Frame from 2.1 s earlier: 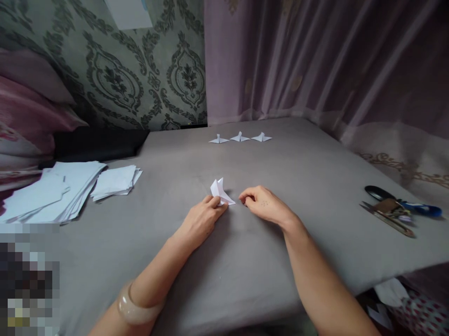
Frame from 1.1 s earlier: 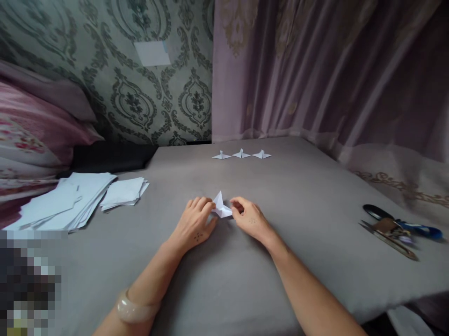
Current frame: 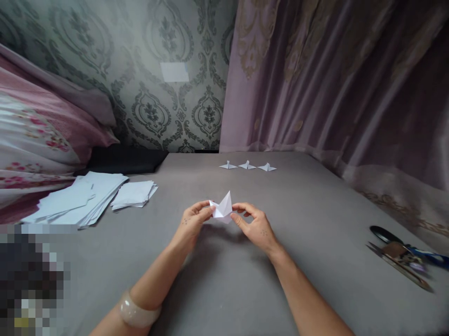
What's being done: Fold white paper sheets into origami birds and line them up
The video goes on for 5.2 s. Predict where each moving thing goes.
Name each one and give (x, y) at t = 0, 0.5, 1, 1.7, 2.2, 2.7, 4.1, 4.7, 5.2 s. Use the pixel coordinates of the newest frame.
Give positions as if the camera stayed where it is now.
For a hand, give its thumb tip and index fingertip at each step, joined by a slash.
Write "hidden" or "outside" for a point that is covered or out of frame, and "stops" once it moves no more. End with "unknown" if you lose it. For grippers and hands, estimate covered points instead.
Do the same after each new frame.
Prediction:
partly folded white origami paper: (222, 208) (222, 215) (228, 213) (227, 210) (227, 211) (228, 209) (229, 228) (226, 221) (227, 218)
left hand: (217, 207)/(216, 204) (219, 210)/(213, 204) (224, 210)/(223, 207) (225, 214)/(225, 211) (225, 214)/(226, 213) (222, 214)/(225, 214) (230, 221)/(228, 225) (224, 212)/(226, 217) (224, 213)/(225, 213)
right hand: (233, 215)/(231, 209) (231, 219)/(226, 216) (239, 210)/(236, 208) (232, 213)/(230, 211) (231, 215)/(229, 212) (234, 213)/(230, 212) (233, 218)/(230, 221) (227, 218)/(225, 214) (231, 213)/(230, 215)

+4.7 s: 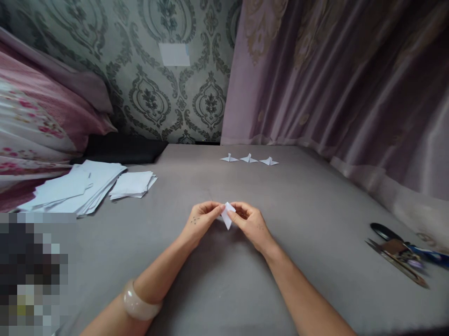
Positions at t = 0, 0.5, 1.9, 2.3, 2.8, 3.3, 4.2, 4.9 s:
partly folded white origami paper: (227, 215) (229, 211) (226, 204) (230, 208) (231, 212) (230, 219) (220, 203) (225, 203)
left hand: (226, 205)/(227, 210) (226, 206)/(227, 206) (224, 208)/(218, 205) (230, 216)/(227, 214) (231, 211)/(232, 216) (232, 213)/(234, 222) (225, 205)/(225, 209) (218, 199)/(219, 201)
right hand: (228, 212)/(226, 207) (232, 207)/(232, 208) (229, 208)/(229, 204) (230, 208)/(228, 206) (232, 208)/(229, 214) (231, 207)/(229, 213) (221, 193)/(222, 195) (228, 191)/(225, 197)

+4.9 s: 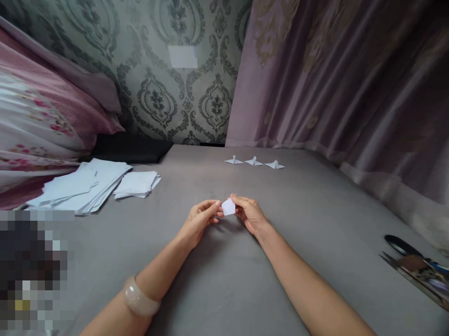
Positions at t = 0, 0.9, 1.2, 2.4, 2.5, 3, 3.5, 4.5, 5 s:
partly folded white origami paper: (229, 207) (221, 203) (223, 199) (220, 200) (221, 200) (221, 197) (223, 198) (227, 205) (228, 204)
right hand: (232, 195)/(228, 201) (224, 204)/(221, 204) (227, 200)/(227, 198) (224, 204)/(227, 201) (225, 204)/(228, 202) (225, 204)/(230, 198) (224, 204)/(225, 197) (225, 203)/(224, 202) (228, 200)/(228, 200)

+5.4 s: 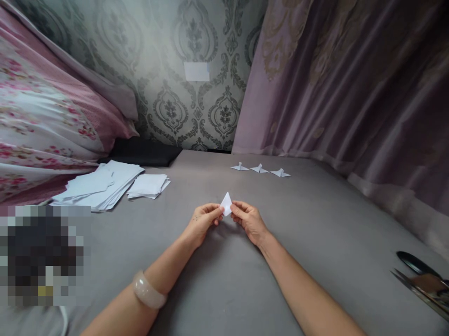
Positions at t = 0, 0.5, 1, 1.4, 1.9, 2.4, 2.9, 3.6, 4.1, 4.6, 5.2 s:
partly folded white origami paper: (227, 205) (229, 215) (231, 223) (231, 222) stops
left hand: (226, 209)/(225, 212) (220, 217)/(226, 211) (221, 223)/(229, 218) (225, 218)/(226, 220) (218, 218)/(224, 220) (224, 217)/(222, 220) (223, 217)/(232, 219) (213, 217)/(220, 217) (220, 219)/(225, 217) (222, 219)/(225, 218) (218, 221)/(225, 219)
right hand: (231, 206)/(229, 205) (235, 214)/(225, 213) (241, 220)/(228, 217) (239, 219)/(232, 220) (234, 214)/(234, 218) (233, 215)/(234, 218) (241, 211)/(236, 208) (230, 217)/(226, 218) (230, 217)/(227, 210) (229, 216)/(228, 218) (228, 214)/(228, 218)

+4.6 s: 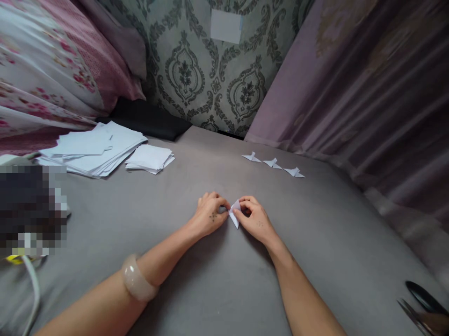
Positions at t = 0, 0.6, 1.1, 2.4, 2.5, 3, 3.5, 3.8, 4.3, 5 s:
partly folded white origami paper: (234, 213) (234, 213) (234, 213) (237, 213) (237, 213) (236, 212) (236, 212) (236, 213) (235, 213) (239, 204)
left hand: (227, 211)/(231, 211) (223, 212)/(230, 212) (229, 208)/(229, 210) (228, 219)/(229, 221) (228, 221)/(228, 222) (224, 223)/(228, 223) (228, 224)/(230, 224) (225, 224)/(229, 224) (224, 216)/(228, 218) (231, 201)/(229, 195)
right hand: (236, 210)/(234, 211) (235, 208)/(234, 211) (235, 207)/(235, 212) (246, 203)/(243, 206) (246, 205)/(244, 207) (241, 209)/(240, 212) (238, 211)/(241, 211) (240, 210)/(240, 211) (244, 215)/(240, 207) (245, 206)/(244, 206)

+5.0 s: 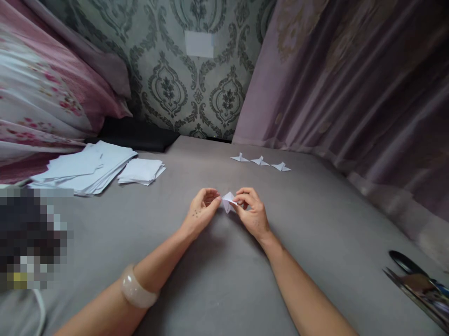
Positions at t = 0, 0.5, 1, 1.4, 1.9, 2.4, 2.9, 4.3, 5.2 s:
partly folded white origami paper: (229, 202) (228, 205) (223, 208) (227, 207) (228, 206) (225, 202) (229, 203) (226, 198) (226, 210)
left hand: (220, 199)/(219, 195) (226, 200)/(228, 204) (223, 198)/(226, 207) (228, 201)/(233, 203) (232, 206)/(235, 204) (225, 199)/(230, 201) (230, 203)/(229, 199) (229, 202)/(230, 197) (215, 213)/(224, 209)
right hand: (234, 203)/(233, 203) (235, 208)/(228, 206) (230, 207)/(224, 204) (230, 204)/(228, 205) (231, 202)/(230, 205) (237, 195)/(232, 197) (232, 198)/(231, 203) (228, 205)/(221, 203) (233, 214)/(226, 209)

